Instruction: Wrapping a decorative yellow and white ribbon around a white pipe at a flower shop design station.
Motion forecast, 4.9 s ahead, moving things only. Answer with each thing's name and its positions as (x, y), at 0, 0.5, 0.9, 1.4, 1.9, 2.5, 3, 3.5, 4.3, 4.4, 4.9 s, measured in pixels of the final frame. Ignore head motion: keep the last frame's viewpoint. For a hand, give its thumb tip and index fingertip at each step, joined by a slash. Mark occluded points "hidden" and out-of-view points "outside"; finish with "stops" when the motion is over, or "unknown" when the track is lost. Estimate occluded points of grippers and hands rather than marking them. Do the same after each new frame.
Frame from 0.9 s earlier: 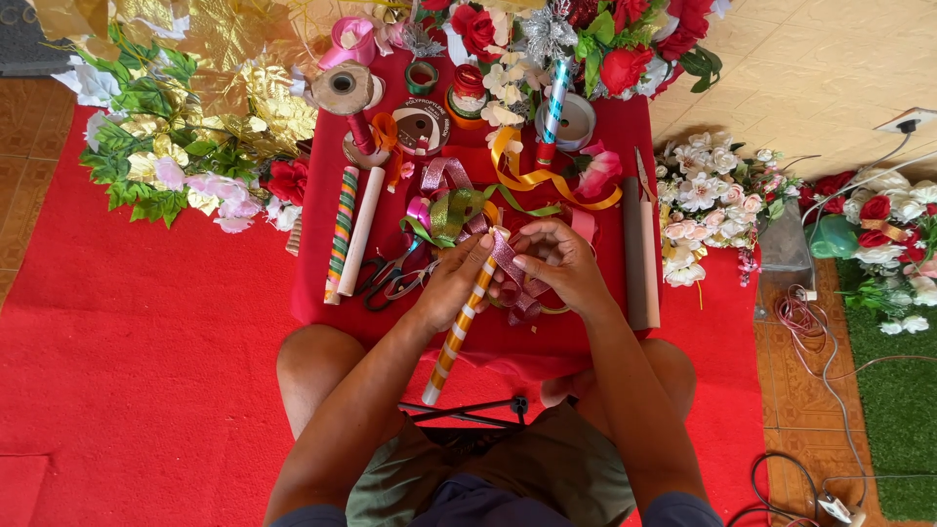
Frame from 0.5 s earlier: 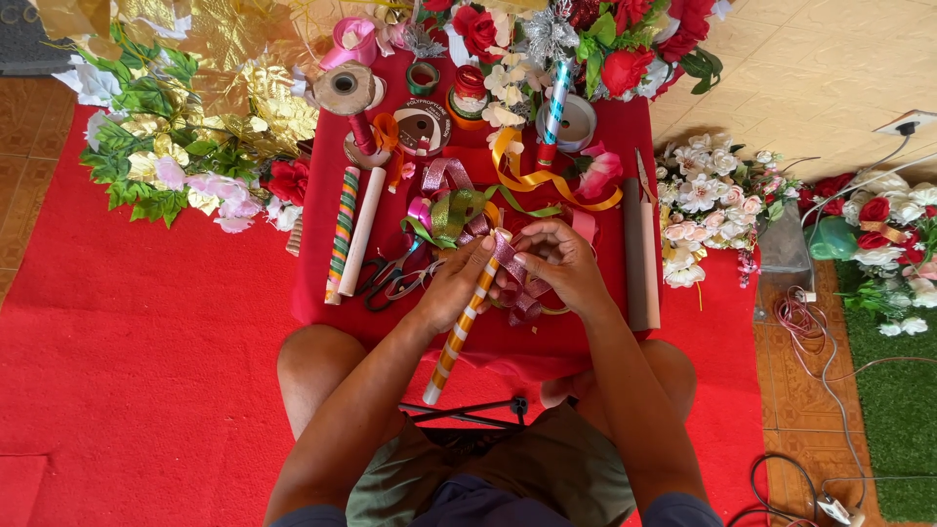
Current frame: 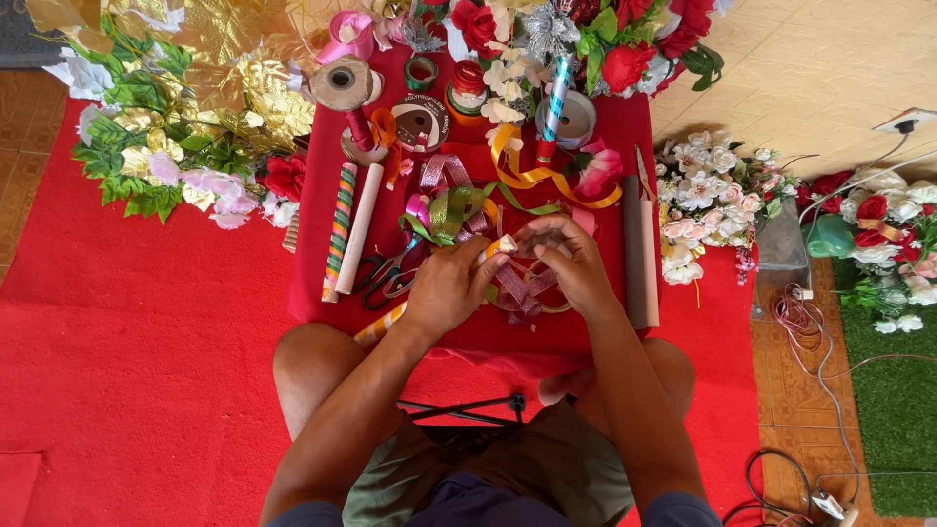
yellow and white striped pipe: (435, 290) (429, 284) (423, 285) (421, 284) (434, 279) (448, 300) (452, 300) (452, 285) (453, 291) stops
pink glitter ribbon: (517, 278) (521, 284) (519, 285) (520, 285) (514, 270) (500, 251) stops
left hand: (501, 256)/(491, 253) (516, 264)/(497, 252) (511, 264)/(492, 257) (513, 262)/(492, 255) (504, 241)/(494, 238) (456, 207)/(473, 233) (483, 237)/(487, 228) (477, 228)/(476, 223) (467, 215)/(477, 231) (466, 213)/(476, 233) (466, 212)/(472, 239)
right hand: (534, 247)/(530, 223) (530, 252)/(521, 224) (516, 259)/(516, 233) (516, 248)/(513, 234) (511, 273)/(504, 241) (507, 261)/(502, 262) (514, 256)/(509, 256) stops

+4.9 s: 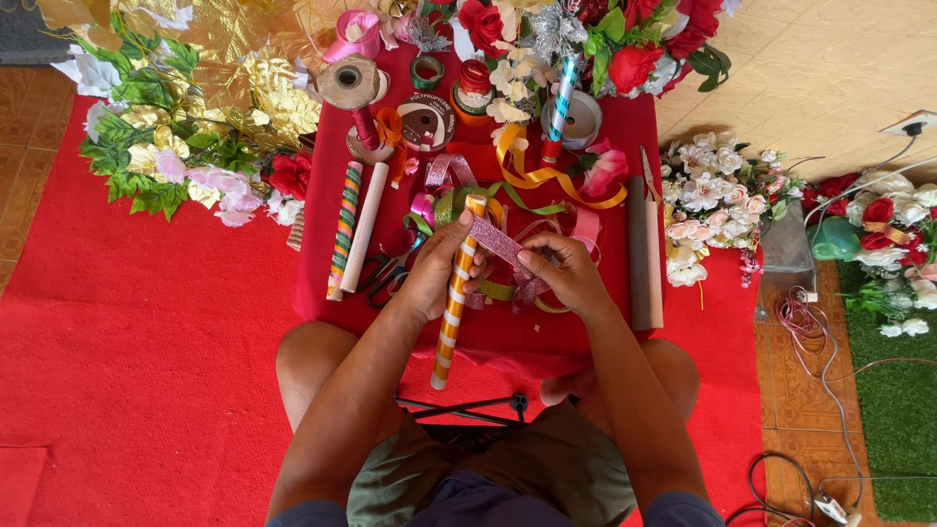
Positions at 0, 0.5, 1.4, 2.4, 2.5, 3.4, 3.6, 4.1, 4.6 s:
yellow and white striped pipe: (457, 291) (460, 294) (453, 276) stops
left hand: (473, 210)/(479, 238) (486, 226)/(482, 235) (469, 216)/(476, 223) (476, 230)/(477, 226) (476, 230)/(477, 226) (475, 224)/(483, 222) (469, 221)/(480, 225) (461, 215)/(473, 225) (480, 233)/(485, 222)

